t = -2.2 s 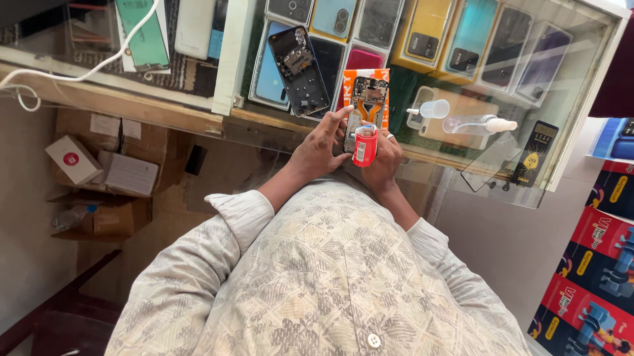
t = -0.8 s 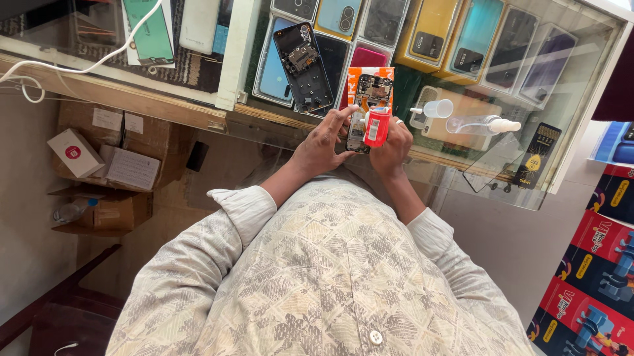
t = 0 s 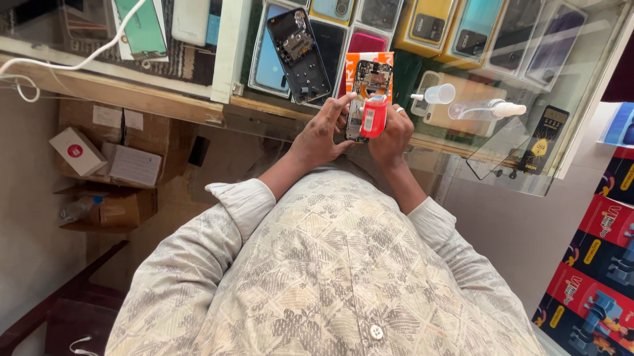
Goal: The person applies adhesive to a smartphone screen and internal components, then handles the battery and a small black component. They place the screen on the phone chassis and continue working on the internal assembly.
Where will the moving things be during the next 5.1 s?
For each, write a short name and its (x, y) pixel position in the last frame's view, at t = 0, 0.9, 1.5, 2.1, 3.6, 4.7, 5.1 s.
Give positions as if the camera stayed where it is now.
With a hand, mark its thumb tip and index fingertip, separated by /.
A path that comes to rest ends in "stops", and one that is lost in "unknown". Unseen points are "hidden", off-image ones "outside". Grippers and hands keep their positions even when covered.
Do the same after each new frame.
red and white glue tube: (373, 116) (394, 113) (452, 147) (512, 177) (577, 209) (582, 213) (584, 214)
small white glue cap: hidden hidden hidden (456, 126) (526, 201) (528, 207) (529, 208)
left hand: (357, 144)/(358, 88) (358, 146)/(359, 92) (402, 126)/(402, 107) (468, 129)/(461, 125) (545, 212)/(543, 199) (544, 219)/(545, 207) (546, 220)/(547, 209)
right hand: (367, 106)/(369, 95) (379, 110)/(374, 108) (443, 140)/(443, 138) (522, 167)/(506, 153) (589, 206)/(564, 179) (594, 211)/(567, 186) (597, 212)/(570, 188)

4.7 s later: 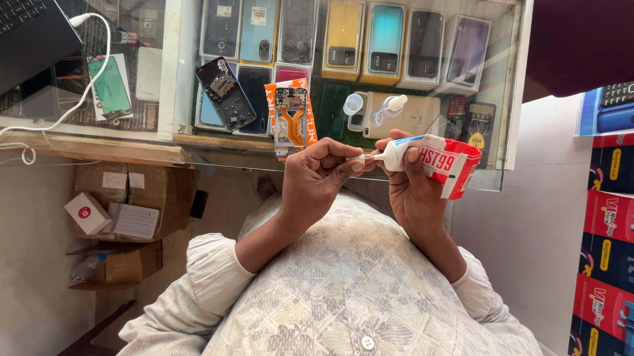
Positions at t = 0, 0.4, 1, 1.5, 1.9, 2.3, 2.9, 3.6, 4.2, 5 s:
red and white glue tube: (428, 161) (434, 167) (427, 173) (410, 180) (400, 185) (377, 155) (356, 94) (336, 9) (330, 182) (330, 182)
small white glue cap: (357, 159) (355, 159) (353, 160) (354, 163) (361, 165) (364, 155) (383, 147) (412, 162) (443, 179) (443, 179)
left hand: (359, 164)/(361, 152) (358, 163)/(360, 152) (355, 166)/(357, 154) (355, 169)/(356, 158) (356, 168)/(357, 164) (338, 161)/(336, 150) (307, 138)/(305, 120) (353, 72)/(359, 46) (340, 98)/(344, 73) (271, 290)/(275, 286)
right hand: (418, 151)/(398, 134) (419, 151)/(398, 134) (413, 156)/(396, 136) (412, 157)/(395, 137) (392, 167)/(384, 144) (384, 151)/(388, 144) (388, 108)/(400, 113) (350, 63)/(380, 57) (371, 145)/(376, 141) outside

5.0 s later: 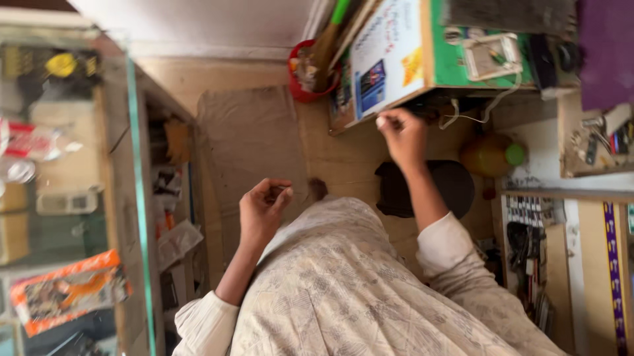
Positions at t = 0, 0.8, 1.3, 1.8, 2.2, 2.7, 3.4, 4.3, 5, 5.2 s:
opened smartphone chassis: (77, 294) (77, 294) (77, 294) (77, 294) (77, 294) (77, 294) (149, 161) (155, 161) (130, 144) (136, 145)
white phone battery with yellow edges: hidden (472, 40) (444, 47) (285, 130) (186, 153) (144, 151) (141, 168) (146, 168) (112, 157) (111, 161)
left hand: (288, 189)/(287, 186) (371, 144)/(365, 139) (373, 139)/(367, 135) (280, 181)/(277, 177) (187, 201)/(182, 204) (146, 179)/(142, 185) (151, 185)/(154, 186) (151, 182)/(154, 188) (87, 169)/(78, 166) (92, 169)/(80, 169)
right hand: (376, 115)/(378, 112) (463, 38)/(482, 26) (438, 37)/(441, 60) (285, 116)/(276, 122) (190, 150)/(183, 148) (146, 148)/(118, 140) (139, 168)/(108, 154) (140, 174)/(132, 155) (112, 149)/(102, 139) (85, 130)/(71, 133)

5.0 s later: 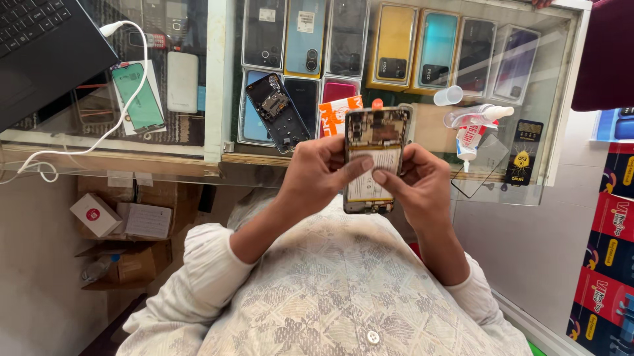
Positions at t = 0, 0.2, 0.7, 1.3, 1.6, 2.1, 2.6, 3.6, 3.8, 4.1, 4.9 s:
opened smartphone chassis: (373, 160) (379, 175) (395, 193) (390, 187) (377, 171) (368, 159) (351, 167) (356, 165) (335, 166) (277, 158) (148, 138)
white phone battery with yellow edges: (372, 174) (374, 191) (381, 208) (377, 204) (372, 187) (366, 172) (353, 178) (359, 168) (343, 168) (296, 162) (196, 147)
left hand: (368, 164)/(370, 152) (371, 182)/(371, 167) (378, 206)/(379, 185) (379, 196)/(382, 175) (367, 176)/(372, 160) (357, 156)/(360, 136) (353, 145)/(352, 132) (343, 149)/(335, 134) (323, 153)/(314, 143) (242, 159)/(257, 150) (189, 141)/(205, 135)
right hand: (378, 172)/(385, 164) (400, 180)/(398, 165) (401, 196)/(399, 164) (397, 180)/(393, 146) (387, 181)/(383, 166) (378, 179)/(380, 166) (361, 183)/(364, 171) (369, 172)/(360, 167) (357, 176)/(346, 166) (316, 164)/(313, 157) (284, 102)/(288, 71)

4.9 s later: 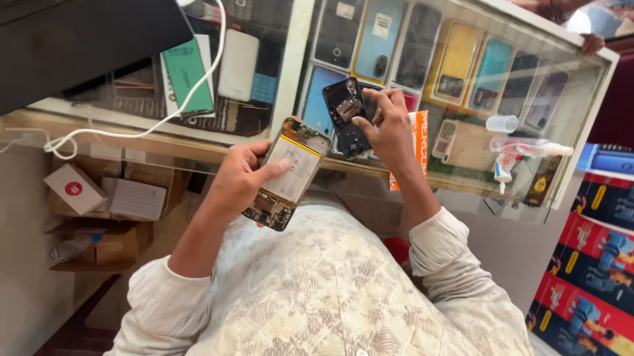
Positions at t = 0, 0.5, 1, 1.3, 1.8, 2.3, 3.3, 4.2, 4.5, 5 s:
opened smartphone chassis: (286, 174) (292, 177) (345, 178) (336, 183) (310, 180) (307, 172) (390, 191) (417, 200) (421, 201) (443, 213)
white phone battery with yellow edges: (290, 169) (295, 170) (346, 171) (335, 178) (311, 174) (308, 167) (392, 186) (417, 200) (422, 202) (445, 213)
black motherboard cover plate: (349, 108) (365, 114) (434, 138) stops
small black speaker module: hidden hidden (366, 108) (366, 108) (362, 104) (371, 108) (498, 155) (495, 191) (505, 198) (506, 212)
left hand: (289, 164)/(296, 156) (291, 164)/(299, 151) (341, 166)/(345, 154) (331, 172)/(335, 158) (305, 168)/(310, 154) (303, 161)/(308, 149) (391, 179)/(390, 150) (421, 195)/(421, 168) (425, 196)/(425, 167) (450, 204)/(434, 157)
right hand: (357, 122)/(367, 93) (353, 116)/(369, 102) (430, 130)/(430, 125) (421, 140)/(436, 123) (357, 105)/(358, 91) (365, 110)/(365, 98) (472, 145)/(482, 141) (468, 185)/(483, 174) (472, 188)/(485, 172) (470, 199)/(495, 173)

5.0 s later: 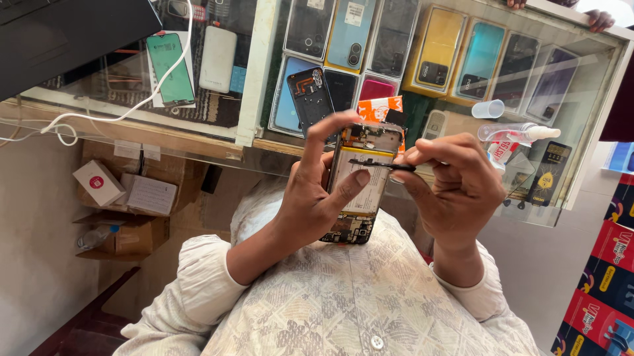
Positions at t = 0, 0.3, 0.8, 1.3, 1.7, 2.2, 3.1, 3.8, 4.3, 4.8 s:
opened smartphone chassis: (361, 183) (361, 181) (364, 178) (340, 172) (322, 168) (319, 177) (272, 170) (263, 167) (300, 152) (333, 148)
white phone battery with yellow edges: (363, 183) (363, 188) (364, 187) (342, 170) (324, 165) (320, 171) (272, 166) (263, 162) (303, 151) (335, 146)
small black speaker module: (381, 164) (381, 166) (382, 167) (353, 146) (325, 140) (321, 149) (269, 148) (257, 142) (303, 131) (356, 135)
left hand: (366, 174)/(351, 124) (367, 172)/(368, 161) (367, 170)/(369, 159) (347, 154)/(346, 149) (324, 149)/(328, 145) (318, 150)/(328, 150) (269, 152)/(274, 149) (260, 151)/(264, 147) (308, 140)/(307, 137) (349, 142)/(350, 129)
right hand: (400, 173)/(423, 142) (389, 173)/(407, 151) (389, 180)/(400, 157) (368, 161)/(375, 139) (352, 153)/(355, 135) (349, 154)/(356, 139) (341, 112)/(336, 110) (406, 26)/(394, 25) (340, 130)/(333, 116) (367, 143)/(373, 132)

